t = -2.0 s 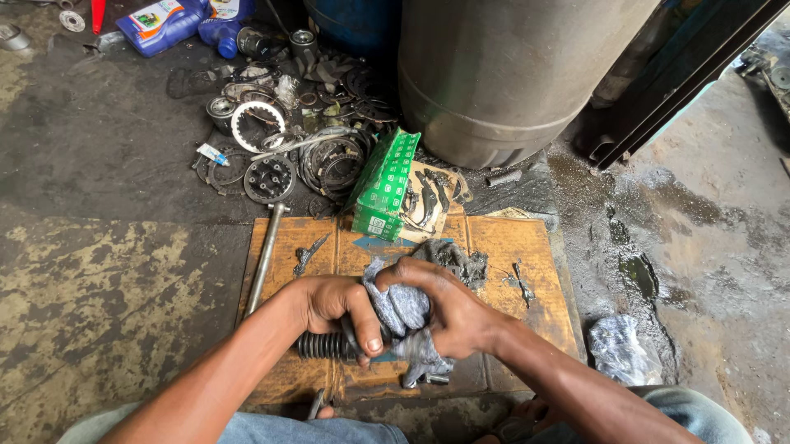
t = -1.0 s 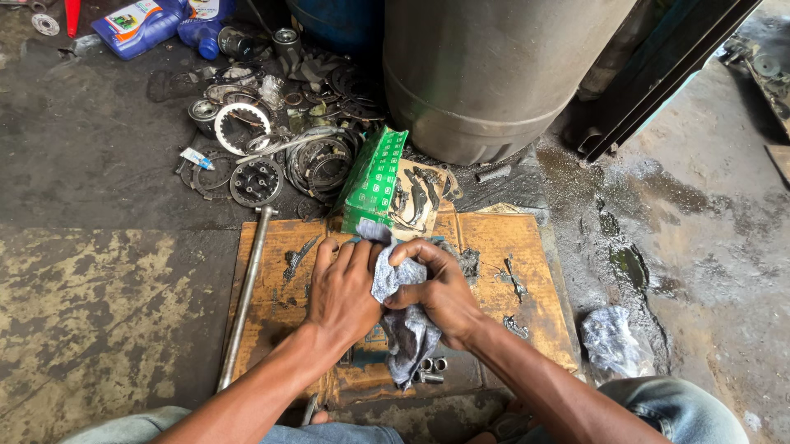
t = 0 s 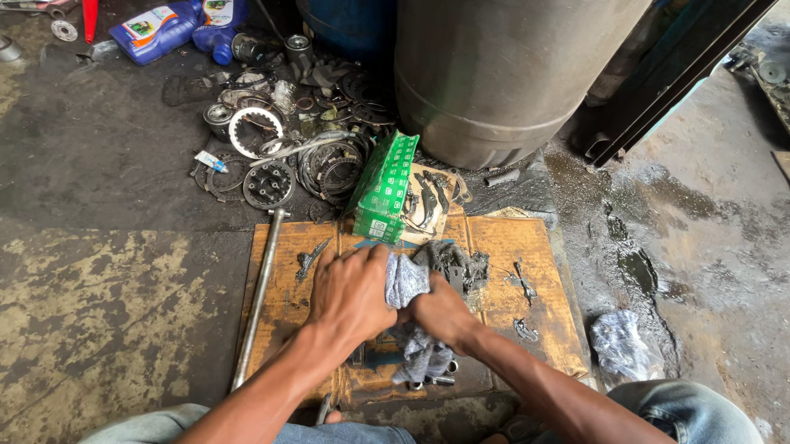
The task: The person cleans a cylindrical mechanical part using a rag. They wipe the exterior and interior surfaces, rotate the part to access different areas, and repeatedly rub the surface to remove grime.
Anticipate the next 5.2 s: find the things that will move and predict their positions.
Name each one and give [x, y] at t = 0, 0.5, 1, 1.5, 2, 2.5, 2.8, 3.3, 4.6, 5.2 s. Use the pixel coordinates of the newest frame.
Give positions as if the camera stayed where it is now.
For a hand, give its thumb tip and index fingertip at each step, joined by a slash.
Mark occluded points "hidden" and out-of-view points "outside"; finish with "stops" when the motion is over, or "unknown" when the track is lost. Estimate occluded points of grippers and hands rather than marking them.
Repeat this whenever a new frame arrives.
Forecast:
black ribbed rubber boot: hidden [317, 223] [376, 281] [401, 294] [348, 239] [390, 287] [395, 283] [388, 271] [382, 275] [373, 263]
blue-grey rag: [411, 302] [487, 281] [414, 284] [418, 288] [462, 295] [426, 321] [446, 270] [427, 323] [406, 286] [452, 254]
left hand: [372, 301]/[373, 255] [310, 235]/[304, 209] [369, 317]/[375, 269] [389, 312]/[388, 291] [374, 253]/[348, 214] [392, 297]/[400, 257] [404, 323]/[416, 294] [405, 315]/[405, 298] [417, 323]/[416, 274] [388, 309]/[386, 263]
right hand: [404, 317]/[404, 289] [488, 256]/[487, 242] [434, 317]/[417, 282] [418, 277]/[425, 259] [459, 244]/[444, 257] [407, 289]/[401, 260] [447, 259]/[439, 242] [409, 287]/[419, 295] [438, 326]/[412, 300] [461, 310]/[457, 282]

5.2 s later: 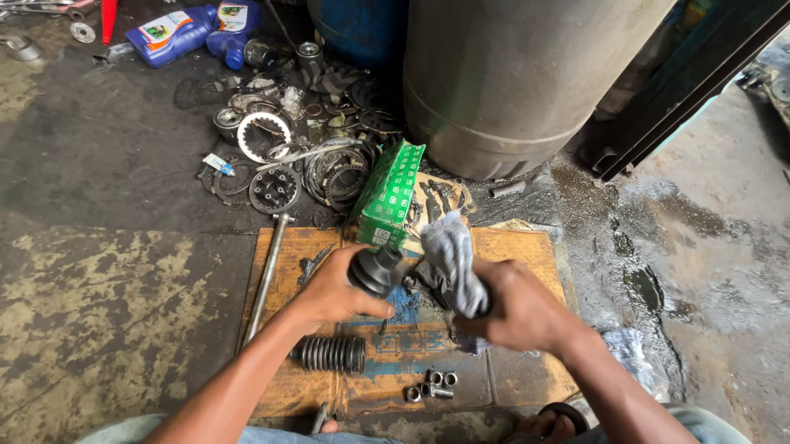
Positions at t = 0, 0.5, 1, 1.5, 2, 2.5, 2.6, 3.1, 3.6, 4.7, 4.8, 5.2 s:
black ribbed rubber boot: [375, 271] [400, 302] [364, 254] [413, 316] [385, 277] [393, 288] [391, 288] [388, 266] [391, 263] [395, 288] [395, 285] [391, 265]
blue-grey rag: [454, 265] [421, 285] [461, 307] [446, 313] [447, 300] [434, 295] [431, 296] [438, 295] [435, 302] [424, 296] [427, 297] [435, 290]
left hand: [389, 318]/[388, 271] [375, 329]/[382, 287] [395, 284]/[378, 237] [419, 364]/[425, 325] [379, 243]/[396, 257] [410, 268]/[396, 291] [414, 271]/[397, 288] [404, 250]/[366, 240] [423, 305]/[383, 259] [393, 317]/[380, 276] [400, 317]/[382, 269] [409, 296]/[377, 260]
right hand: [462, 322]/[459, 293] [436, 333]/[437, 312] [438, 336]/[425, 266] [428, 354]/[424, 321] [418, 345]/[410, 265] [424, 334]/[426, 312] [428, 336]/[439, 322] [436, 322]/[446, 325] [422, 330]/[425, 323] [448, 325]/[445, 305] [448, 323]/[446, 307] [438, 316]/[440, 292]

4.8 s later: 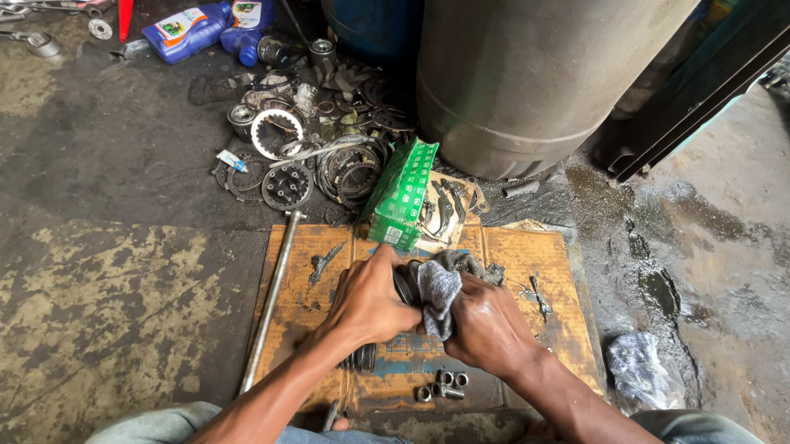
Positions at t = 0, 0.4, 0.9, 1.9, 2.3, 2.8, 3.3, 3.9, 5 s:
black ribbed rubber boot: [406, 284] [402, 264] [397, 266] [400, 291] [396, 278] [402, 280] [401, 291] [402, 279] [401, 294]
left hand: [411, 315]/[393, 268] [420, 295]/[389, 259] [390, 246]/[412, 256] [428, 273]/[415, 292] [415, 258]/[418, 285] [382, 230]/[413, 265] [424, 277]/[415, 295] [438, 276]/[407, 289] [375, 253]/[422, 274]
right hand: [459, 323]/[457, 307] [449, 316]/[451, 292] [428, 309]/[443, 289] [420, 315]/[433, 318] [432, 312]/[427, 297] [420, 310]/[441, 297] [424, 336]/[448, 328] [445, 330]/[438, 324] [418, 331]/[424, 295]

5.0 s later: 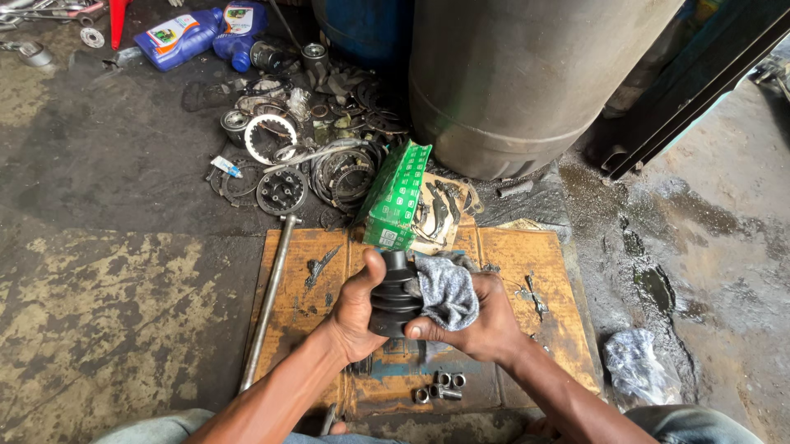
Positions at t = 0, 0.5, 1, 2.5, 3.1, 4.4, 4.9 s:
black ribbed rubber boot: [396, 296] [381, 278] [391, 289] [392, 284] [397, 287] [393, 281] [390, 272]
blue-grey rag: [446, 294] [460, 294] [442, 306] [438, 299] [436, 308] [435, 297] [420, 301]
left hand: [369, 256]/[417, 276] [365, 254]/[405, 258] [382, 274]/[416, 255] [390, 250]/[409, 250] [422, 271]/[407, 269] [415, 262]/[400, 250] [419, 259]/[398, 254]
right hand: [415, 333]/[420, 297] [433, 307]/[437, 282] [419, 340]/[427, 308] [419, 334]/[427, 301] [409, 338]/[450, 345] [403, 322]/[418, 316] [409, 319]/[425, 315]

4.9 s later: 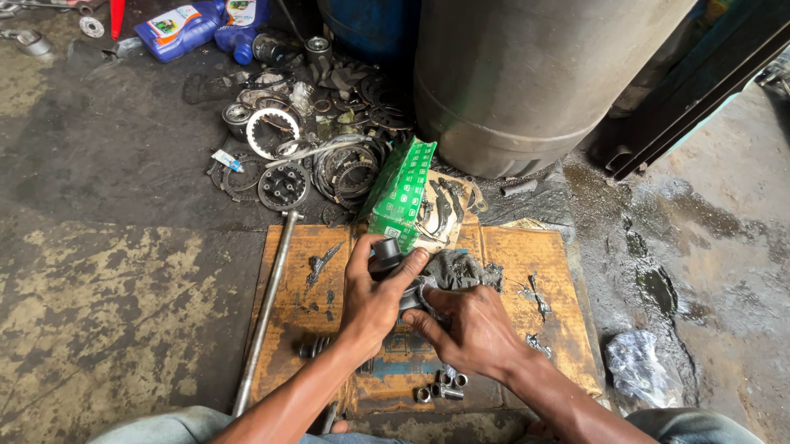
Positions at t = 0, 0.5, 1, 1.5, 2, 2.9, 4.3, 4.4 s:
blue-grey rag: [422, 300] [425, 293] [458, 313] [438, 336] [439, 302] [426, 326] [434, 308] [432, 310]
left hand: [423, 257]/[400, 252] [428, 257]/[393, 250] [378, 234]/[388, 238] [374, 249]/[401, 250] [410, 275]/[409, 257] [418, 262]/[398, 255] [417, 258]/[392, 257] [418, 260]/[390, 260]
right hand: [411, 317]/[427, 314] [419, 312]/[421, 311] [466, 277]/[453, 285] [428, 300]/[422, 309] [407, 319]/[423, 313] [413, 306]/[413, 298] [424, 294]/[424, 285] [419, 299]/[418, 290]

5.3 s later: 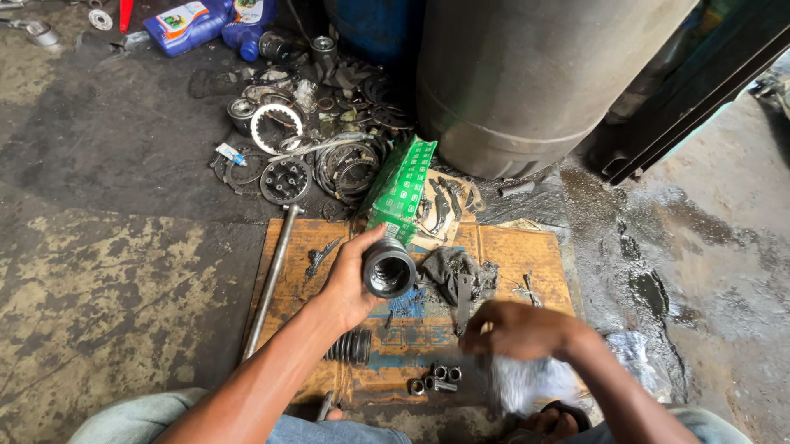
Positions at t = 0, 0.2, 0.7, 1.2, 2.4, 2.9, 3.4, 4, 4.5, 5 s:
black ribbed rubber boot: [389, 269] [390, 265] [423, 272] [427, 268] [419, 276] [419, 271] [400, 274] [402, 293] [390, 287] [388, 283]
blue-grey rag: [528, 380] [503, 390] stops
left hand: [381, 224]/[392, 245] [368, 224]/[393, 239] [406, 240]/[429, 258] [413, 243]/[439, 230] [436, 312]/[440, 271] [438, 312]/[440, 272] [407, 308]/[417, 269] [407, 328]/[422, 282] [386, 327]/[413, 281] [385, 321]/[408, 281]
right hand: [465, 348]/[463, 347] [455, 358]/[453, 333] [446, 280]/[431, 243] [450, 273]/[435, 236] [441, 280]/[430, 243] [440, 292]/[433, 238] [446, 302]/[433, 266] [467, 299]/[394, 289] [433, 279]/[392, 280] [444, 294]/[386, 280]

